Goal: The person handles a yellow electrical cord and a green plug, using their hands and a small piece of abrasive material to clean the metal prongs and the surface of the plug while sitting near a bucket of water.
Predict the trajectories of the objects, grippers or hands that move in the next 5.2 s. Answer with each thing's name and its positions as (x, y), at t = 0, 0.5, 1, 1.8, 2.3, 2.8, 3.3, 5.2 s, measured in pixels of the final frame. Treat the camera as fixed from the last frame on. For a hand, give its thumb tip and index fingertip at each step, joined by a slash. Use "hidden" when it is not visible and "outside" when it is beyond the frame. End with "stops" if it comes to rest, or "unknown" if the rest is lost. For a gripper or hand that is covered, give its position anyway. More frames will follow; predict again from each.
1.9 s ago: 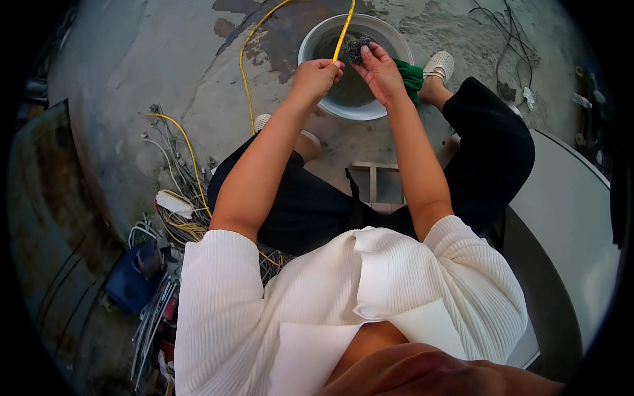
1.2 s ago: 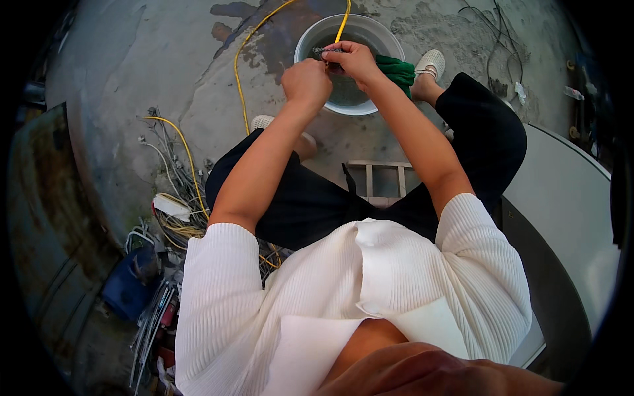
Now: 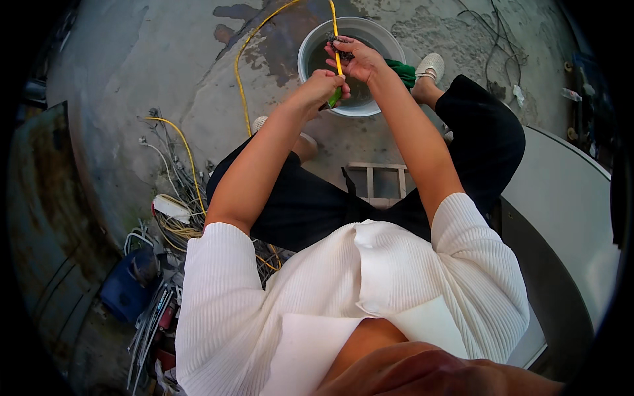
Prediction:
yellow electrical cord with green plug: (336, 35) (355, 45) outside (215, 95) (178, 110) (242, 0) (202, 70) (352, 59)
steel wool scrubber: (339, 46) outside (357, 77) (269, 34) hidden hidden hidden (353, 44)
left hand: (345, 78)/(346, 82) (361, 84)/(357, 75) (335, 31)/(346, 27) (81, 202)/(75, 167) (65, 241)/(59, 254) (71, 111)/(75, 85) (116, 55)/(121, 37) (345, 83)/(346, 86)
right hand: (335, 43)/(335, 38) outside (357, 81)/(357, 78) (248, 32)/(255, 29) unknown

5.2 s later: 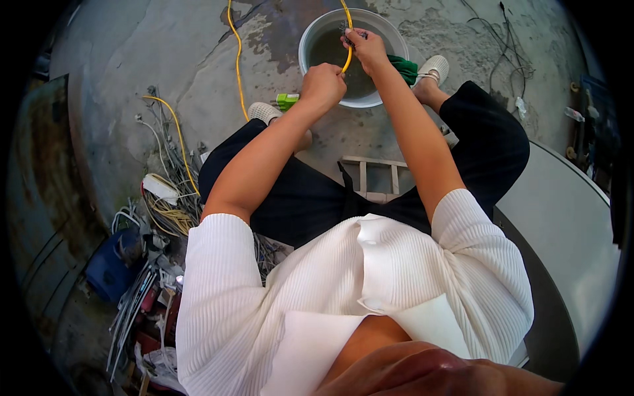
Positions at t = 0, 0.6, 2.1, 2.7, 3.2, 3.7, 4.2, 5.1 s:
yellow electrical cord with green plug: (350, 51) (343, 33) (325, 37) (357, 52) (369, 56) (315, 30) (309, 24) (312, 38)
steel wool scrubber: (352, 37) (336, 54) (336, 65) (350, 21) (371, 19) (373, 26) (322, 42) (330, 47)
left hand: (340, 75)/(341, 78) (331, 72)/(332, 70) (322, 57)/(330, 63) (358, 78)/(361, 87) (351, 92)/(346, 100) (272, 38)/(268, 26) (276, 29)/(280, 27) (300, 36)/(297, 32)
right hand: (345, 31)/(347, 31) (333, 41)/(330, 47) (338, 60)/(337, 65) (347, 16)/(346, 17) (368, 10)/(361, 12) (382, 22)/(371, 15) (331, 37)/(316, 38) (340, 46)/(334, 44)

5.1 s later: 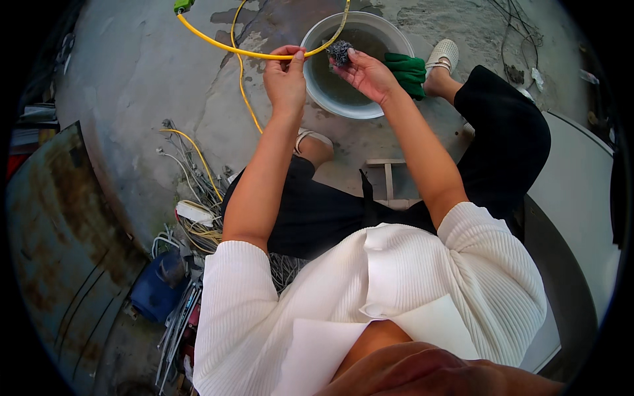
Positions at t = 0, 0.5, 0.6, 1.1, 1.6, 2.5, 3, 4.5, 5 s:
yellow electrical cord with green plug: (317, 50) (335, 54) (319, 62) (328, 60) (326, 69) (388, 63) (379, 81) (341, 95) (351, 69)
steel wool scrubber: (339, 53) (349, 30) (333, 53) (333, 51) (327, 53) (375, 38) (372, 46) (348, 29) (350, 51)
left hand: (303, 51)/(299, 47) (324, 62)/(321, 57) (318, 63)/(314, 58) (322, 65)/(319, 61) (324, 78)/(321, 73) (388, 107)/(395, 102) (378, 109)/(367, 103) (348, 143)/(345, 151) (334, 121)/(335, 125)
right hand: (348, 52)/(342, 49) (349, 27)/(354, 29) (336, 45)/(343, 46) (330, 40)/(335, 40) (326, 44)/(326, 45) (367, 35)/(366, 35) (369, 35)/(365, 34) (377, 6)/(368, 9) (350, 76)/(347, 69)

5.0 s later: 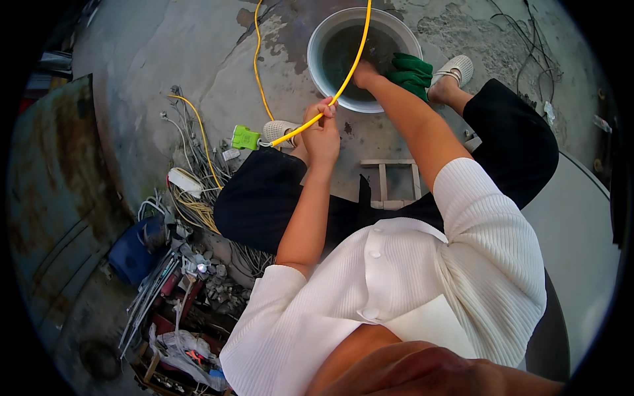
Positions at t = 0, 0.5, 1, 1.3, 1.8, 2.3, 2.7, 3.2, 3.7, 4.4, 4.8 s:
yellow electrical cord with green plug: (357, 59) (356, 60) (353, 74) (363, 79) (356, 80) (319, 29) (320, 18) (324, 34) (349, 47) (342, 51) (338, 41)
steel wool scrubber: (362, 46) (360, 66) (355, 51) (378, 18) (370, 27) (347, 31) (386, 46) (360, 57) (353, 22) (350, 31) (360, 12)
left hand: (331, 107)/(331, 111) (338, 84)/(340, 78) (344, 92)/(347, 86) (335, 147)/(339, 138) (311, 59)/(321, 49) (322, 53)/(325, 46) (312, 38)/(309, 35) (319, 51)/(322, 51) (342, 62)/(343, 64) (337, 62)/(342, 69) (331, 64)/(335, 67)
right hand: (359, 72)/(358, 65) (357, 58)/(355, 58) (346, 47)/(352, 42) (374, 9)/(377, 8) (367, 14)/(363, 14) (351, 24)/(340, 25) (371, 46)/(376, 39) (354, 51)/(351, 52) (343, 19)/(341, 21) (342, 29)/(340, 30) (359, 9)/(354, 11)

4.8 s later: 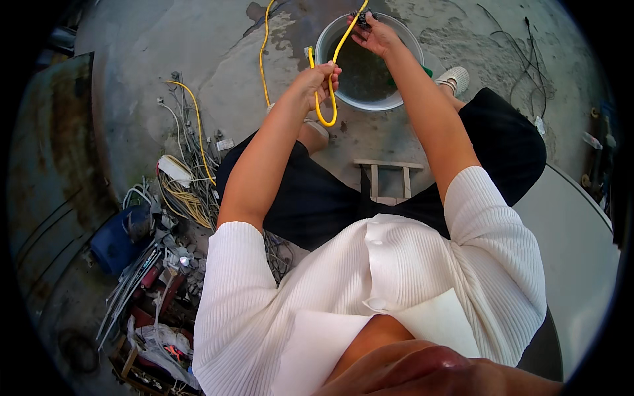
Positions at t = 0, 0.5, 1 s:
steel wool scrubber: (364, 19) (352, 79) (349, 61)
left hand: (333, 64)/(336, 68) (339, 76)/(335, 58) (342, 67)/(338, 62)
right hand: (363, 17)/(358, 18) (356, 90)/(353, 85) (347, 58)/(345, 55)

